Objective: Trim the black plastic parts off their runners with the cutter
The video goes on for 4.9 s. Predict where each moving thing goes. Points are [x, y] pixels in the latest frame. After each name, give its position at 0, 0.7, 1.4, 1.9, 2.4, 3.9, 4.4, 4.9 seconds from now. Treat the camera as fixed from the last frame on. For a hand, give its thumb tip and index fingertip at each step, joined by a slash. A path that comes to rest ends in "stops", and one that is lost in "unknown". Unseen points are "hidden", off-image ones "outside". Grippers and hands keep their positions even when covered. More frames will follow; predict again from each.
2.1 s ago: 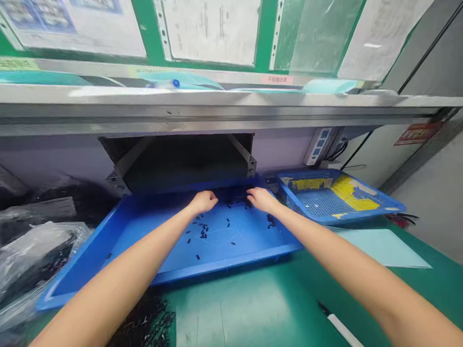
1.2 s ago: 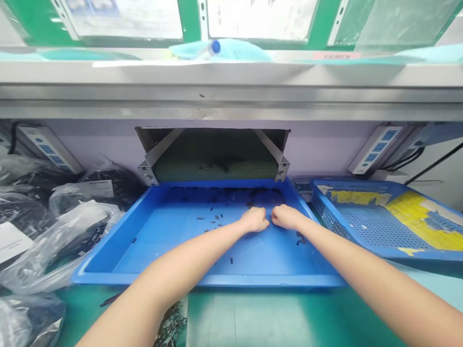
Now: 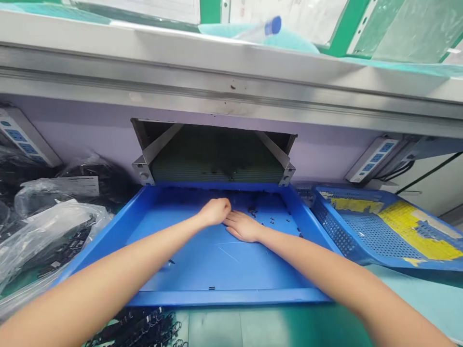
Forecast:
black plastic runner with parts: hidden hidden [231, 216] [186, 270] stops
left hand: [232, 209]/[230, 211] [248, 201]/[244, 203] [224, 205]/[221, 201] [202, 192]/[200, 198] [178, 194]/[175, 197] [186, 206]/[183, 204] [128, 203]/[122, 209] [79, 235]/[76, 232]
right hand: [226, 232]/[219, 224] [236, 214]/[234, 209] [229, 210]/[228, 210] [196, 243]/[183, 240] [217, 204]/[215, 197] [281, 224]/[283, 221] [262, 213]/[261, 210] [259, 331]/[253, 313]

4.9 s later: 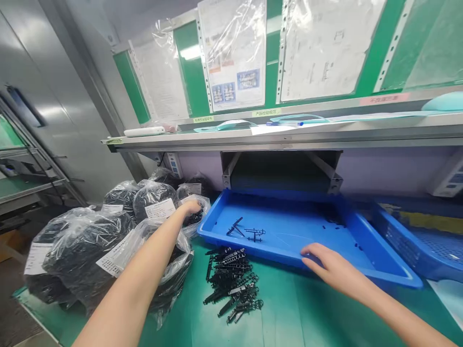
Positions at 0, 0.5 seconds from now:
black plastic runner with parts: [235, 227] [255, 230]
left hand: [208, 207]/[205, 206] [260, 233]/[257, 227]
right hand: [304, 258]/[301, 258] [301, 279]/[295, 284]

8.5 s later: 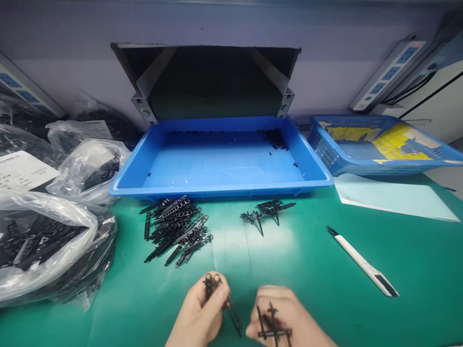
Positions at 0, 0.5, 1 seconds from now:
black plastic runner with parts: [273, 328] [265, 234] [261, 316]
black plastic runner with parts: [252, 220] [248, 230] [240, 288]
bunch of black plastic parts: [218, 294] [196, 285] [205, 283]
left hand: [227, 283]/[225, 298] [208, 278]/[202, 298] [218, 279]/[225, 280]
right hand: [245, 321]/[262, 332] [254, 231]/[261, 243] [245, 291]/[241, 295]

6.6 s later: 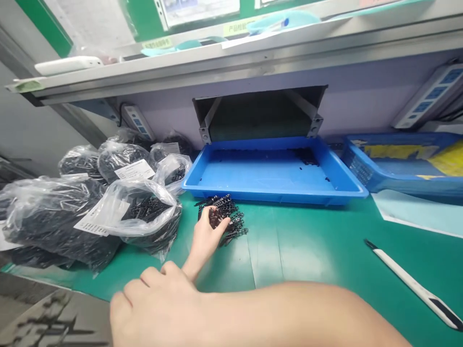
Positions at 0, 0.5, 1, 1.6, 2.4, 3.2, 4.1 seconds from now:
white utility knife: [412, 284] [397, 267] [342, 269] [275, 271] [264, 271] [253, 227] [255, 259]
bunch of black plastic parts: hidden hidden hidden [259, 262] [255, 263] [229, 267] [236, 259]
left hand: [228, 218]/[221, 213] [237, 222]/[231, 208] [232, 221]/[235, 218] [258, 260]/[260, 270] [257, 262]/[255, 274] [240, 257]/[238, 272] [249, 259]/[248, 260]
right hand: [117, 329]/[134, 308] [367, 260]/[372, 253] unknown

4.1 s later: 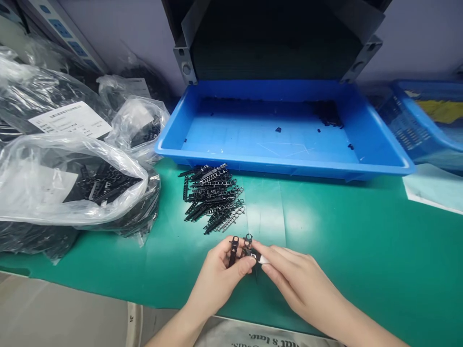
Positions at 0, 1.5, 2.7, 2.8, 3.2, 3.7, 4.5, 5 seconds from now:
white utility knife: [263, 259] [240, 210] [255, 242] [252, 246] [251, 249] [246, 249] [239, 224] [250, 247]
bunch of black plastic parts: [234, 251] [208, 247] [222, 242] [220, 242] [220, 245] [218, 245] [184, 245] [216, 244]
left hand: [253, 254]/[250, 250] [220, 240]/[213, 253] [237, 239]/[238, 237] [237, 239]/[238, 240] [236, 240]/[237, 241] [233, 241]/[233, 250] [199, 235]/[204, 233] [232, 244]/[230, 236]
right hand: [266, 265]/[248, 246] [232, 215]/[230, 204] [253, 244]/[240, 228] [253, 249]/[238, 232] [253, 252]/[239, 235] [250, 252]/[237, 235] [235, 225]/[227, 225] [252, 250]/[236, 232]

